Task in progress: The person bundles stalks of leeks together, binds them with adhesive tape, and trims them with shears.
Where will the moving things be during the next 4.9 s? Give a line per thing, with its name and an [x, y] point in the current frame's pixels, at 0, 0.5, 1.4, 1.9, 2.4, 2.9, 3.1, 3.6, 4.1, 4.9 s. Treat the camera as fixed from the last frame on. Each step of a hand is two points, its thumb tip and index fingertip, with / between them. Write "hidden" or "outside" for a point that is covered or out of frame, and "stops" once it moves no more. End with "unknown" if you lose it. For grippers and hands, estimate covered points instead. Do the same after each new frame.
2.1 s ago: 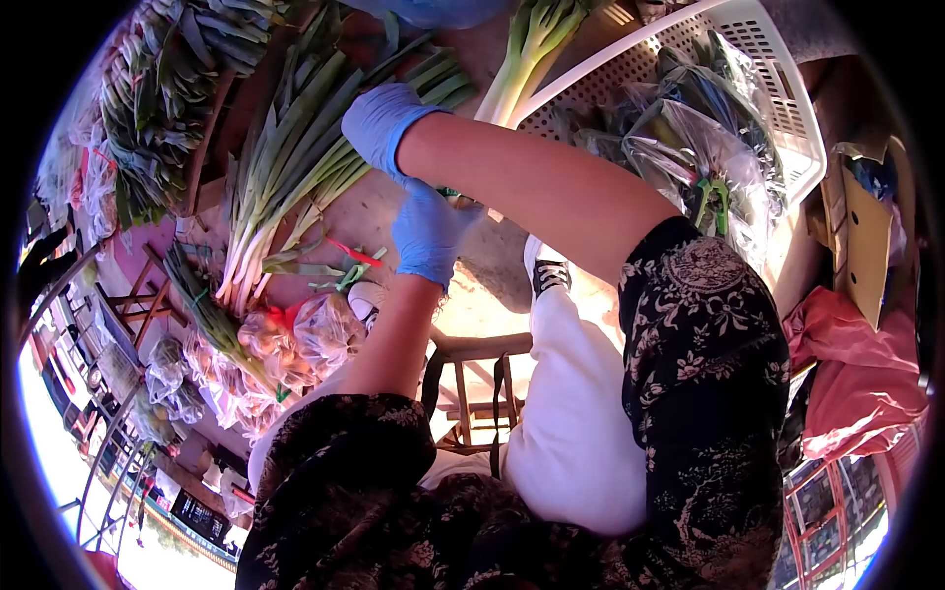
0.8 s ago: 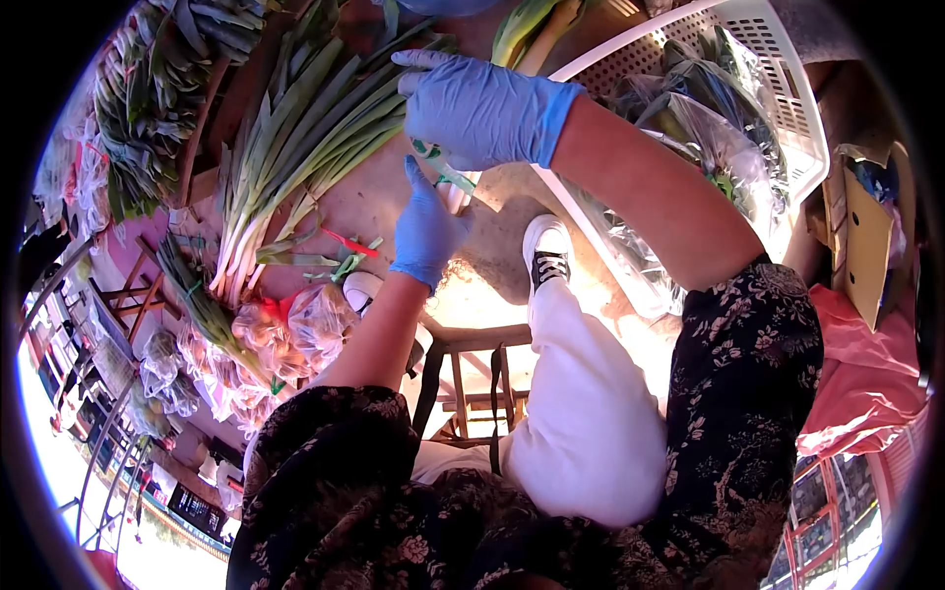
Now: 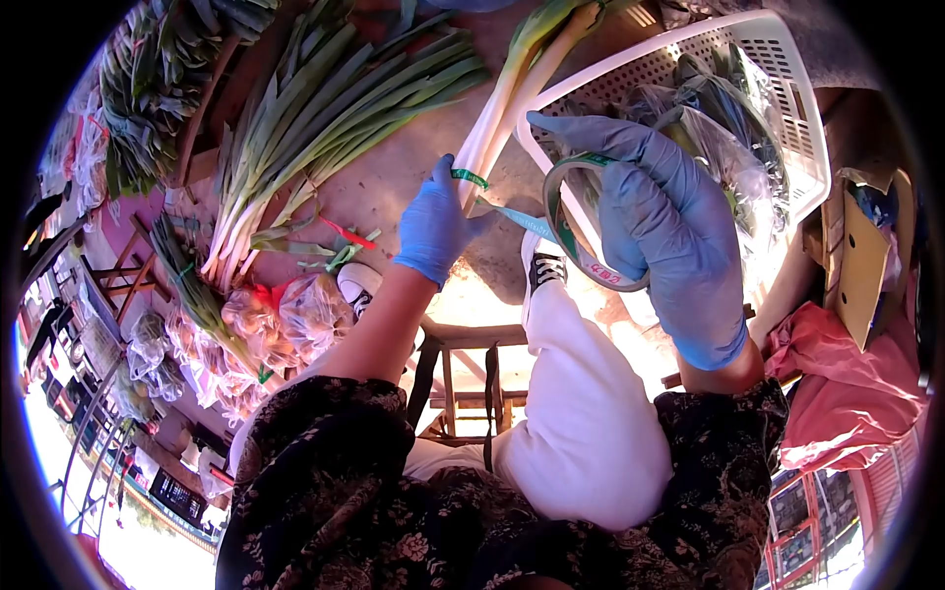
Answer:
leek bundle bound with green tape: [511, 88] [509, 90] [476, 156] [514, 86] [494, 126] [517, 80] [516, 83] [517, 85] [509, 96] [505, 102]
roll of green tape: [594, 221] [575, 188] [412, 85] [398, 67] [387, 53] [418, 110] [433, 125] [430, 131] [464, 134] [502, 177]
left hand: [487, 212]/[453, 157] [490, 209]/[443, 144] [464, 196]/[427, 151] [466, 202]/[434, 142] [461, 194]/[441, 163] [440, 186]/[405, 159] [441, 183]/[416, 140] [445, 182]/[443, 140] [447, 185]/[460, 134] [441, 184]/[468, 158]
right hand: [620, 163]/[571, 133] [625, 118]/[553, 91] [415, 26]/[399, 1] [358, 89]/[411, 34] [367, 17]/[390, 7] [392, 87]/[393, 98] [423, 115]/[419, 123] [439, 136]/[433, 153] [500, 212]/[505, 186] [512, 169]/[518, 155]

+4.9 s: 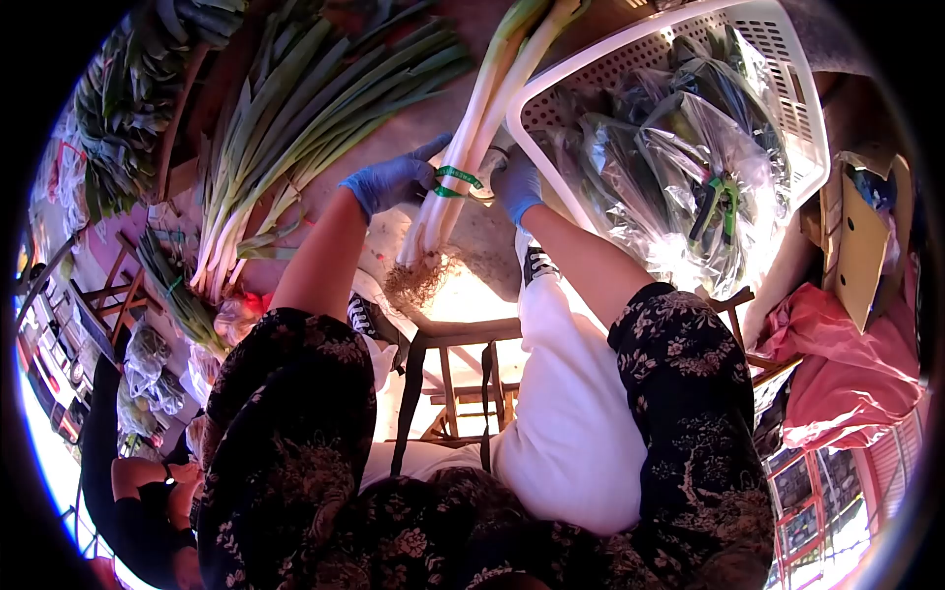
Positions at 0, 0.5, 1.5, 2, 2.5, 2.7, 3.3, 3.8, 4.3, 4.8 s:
roll of green tape: [492, 170] [535, 222] [455, 228] [487, 217] [391, 144] [409, 135] [405, 155] [358, 145] [354, 126] [355, 127]
green-handled shears: [718, 202] [718, 202] [718, 202] [718, 202] [718, 202] [725, 206] [741, 214] [620, 157] [433, 216] [410, 197]
left hand: [428, 183]/[455, 152] [441, 169]/[445, 180] [448, 174]/[441, 180] [444, 229]/[434, 181] [426, 165]/[426, 165] [432, 158]/[435, 174] [399, 152]/[414, 150] [340, 144]/[370, 138] [359, 147]/[361, 131] [358, 150]/[362, 132]
right hand: [501, 160]/[507, 145] [543, 231]/[541, 228] [446, 232]/[443, 226] [501, 222]/[494, 217] [426, 157]/[419, 124] [693, 173]/[696, 154] [724, 239]/[728, 230] [635, 188]/[610, 183] [439, 222]/[425, 226] [409, 191]/[408, 209]

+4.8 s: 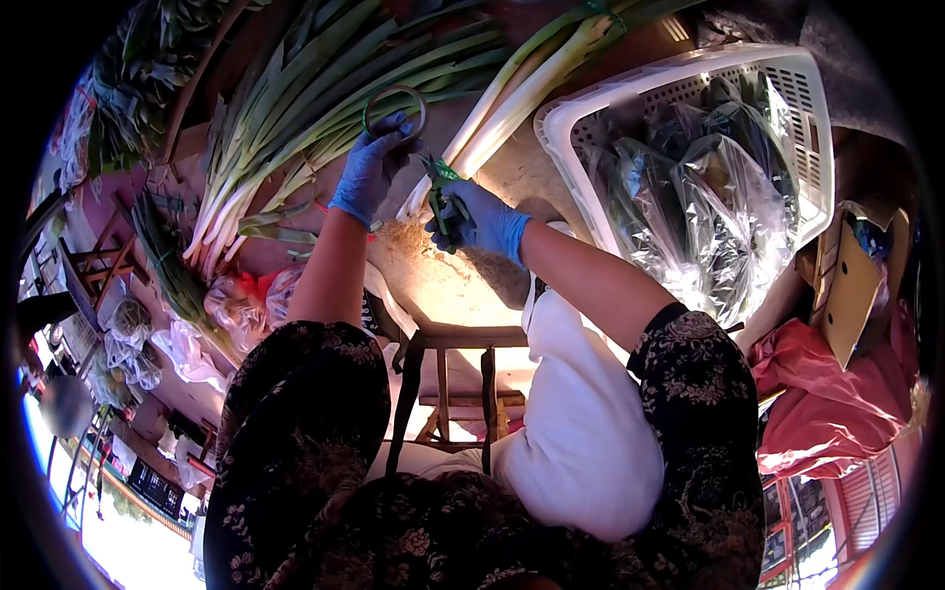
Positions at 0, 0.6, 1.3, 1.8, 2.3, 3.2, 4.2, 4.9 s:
leek bundle bound with green tape: [523, 83] [523, 83] [523, 83] [523, 83] [523, 70] [553, 37] hidden [128, 404]
roll of green tape: [394, 114] [398, 116] [394, 124] [315, 111] [350, 139] [102, 365] [125, 468] [106, 487]
green-handled shears: [442, 195] [448, 200] [455, 202] [464, 186] [499, 229] stops
left hand: [394, 138]/[400, 120] [392, 137]/[401, 120] [390, 140]/[401, 122] [322, 126]/[322, 108] [358, 151]/[359, 139] [129, 390]/[117, 367] [109, 474]/[97, 445] [112, 513]/[89, 461]
right hand: [441, 188]/[437, 207] [442, 182]/[446, 212] [443, 188]/[443, 211] [458, 207]/[469, 213] [421, 162]/[450, 173] [434, 94]/[397, 129] unknown

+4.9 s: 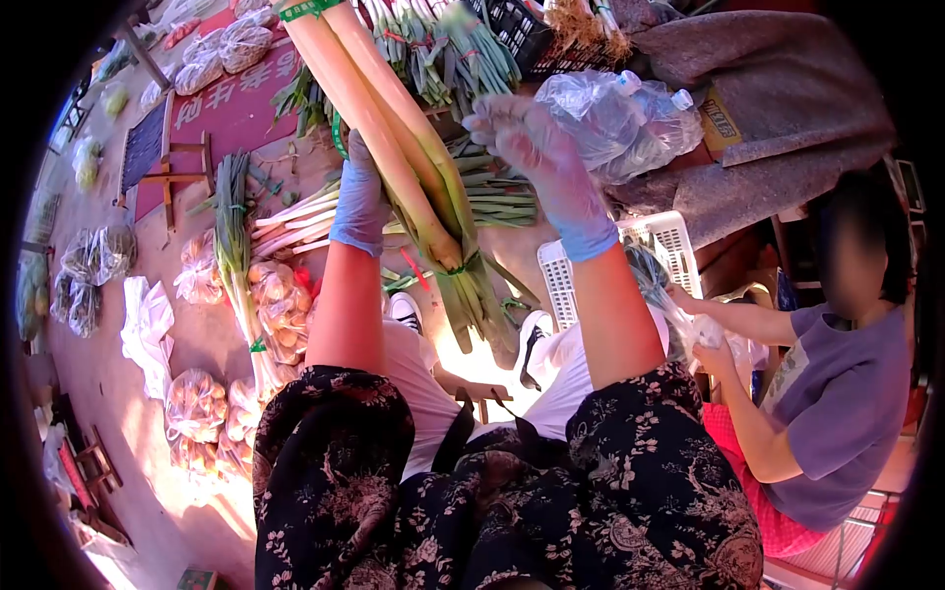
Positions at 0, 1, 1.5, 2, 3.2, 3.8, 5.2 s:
leek bundle bound with green tape: [406, 162] [438, 190] [473, 106] [466, 77] stops
roll of green tape: [340, 133] [422, 159] [435, 53] [315, 268] [343, 235] [353, 225] [319, 360]
bunch of untied leeks: [383, 210] [383, 210] [383, 210] [391, 209] [426, 221] stops
pair of loose leeks: hidden hidden hidden [397, 166] [422, 180] stops
left hand: [349, 130]/[385, 117] [434, 151]/[448, 173] [447, 49]/[439, 63] [325, 251]/[339, 252] [348, 224]/[362, 227] [347, 203]/[372, 202] [307, 357]/[310, 344]
right hand: [513, 135]/[489, 103] [490, 279]/[505, 265] [481, 125]/[494, 122] [408, 203]/[400, 167] [458, 195]/[455, 167] [379, 224]/[384, 226] [362, 301]/[368, 300]

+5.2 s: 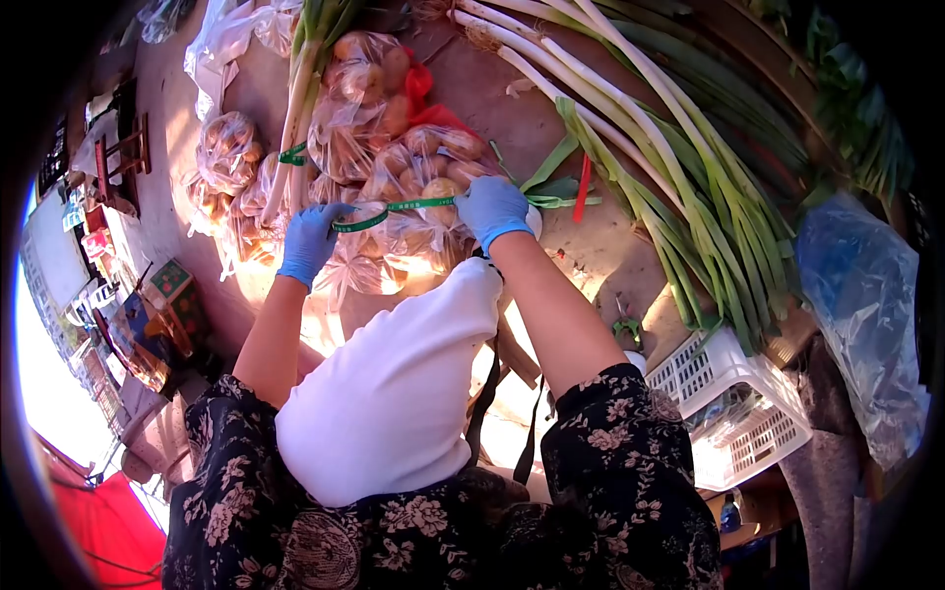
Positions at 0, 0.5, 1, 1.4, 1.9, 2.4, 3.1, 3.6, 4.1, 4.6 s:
roll of green tape: [359, 220] [375, 231] stops
bunch of untied leeks: [642, 155] [642, 155] [625, 126] [609, 107] [576, 158] [574, 169] [573, 158] [624, 299] hidden outside
pair of loose leeks: [694, 125] [694, 125] [694, 125] [694, 125] [694, 125] [674, 103] [549, 147] stops
left hand: [332, 224]/[346, 210] [332, 230]/[347, 222] [533, 82]/[539, 90] [440, 38]/[453, 38] [489, 87]/[488, 95] [486, 85]/[494, 98] [478, 73]/[500, 83] unknown
right hand: [461, 196]/[475, 194] [543, 178]/[554, 175] [628, 115]/[637, 94] [566, 61]/[573, 45] [552, 132]/[561, 89] [658, 112]/[656, 98] [547, 158]/[559, 130] [596, 311]/[688, 237] outside outside

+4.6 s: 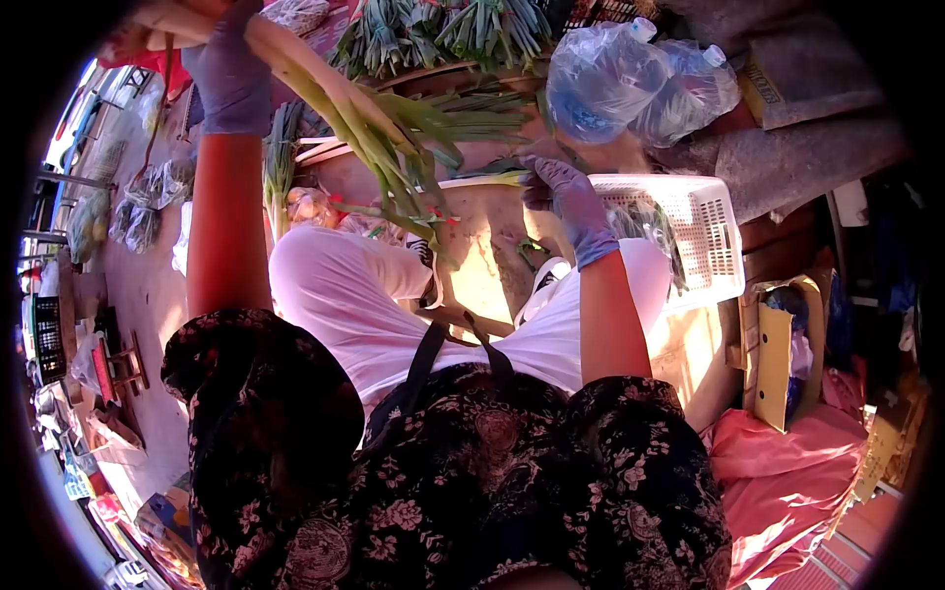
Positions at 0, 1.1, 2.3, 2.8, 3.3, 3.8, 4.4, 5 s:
bunch of untied leeks: [337, 100] [392, 103] [433, 67] [470, 71] [504, 75] [503, 80] [431, 53] [397, 55]
left hand: [242, 9]/outside [333, 84]/[331, 83] [418, 22]/[422, 1] [451, 16]/[449, 0] [492, 36]/[502, 30] [529, 55]/[517, 36] [351, 7]/[338, 5] [271, 32]/[273, 32]
right hand: [542, 161]/[526, 165] [444, 187]/[442, 178] [433, 88]/[445, 66] [475, 83]/[485, 70] [489, 92]/[488, 81] [475, 99]/[479, 60] [561, 37]/[543, 46] [523, 127]/[533, 134]

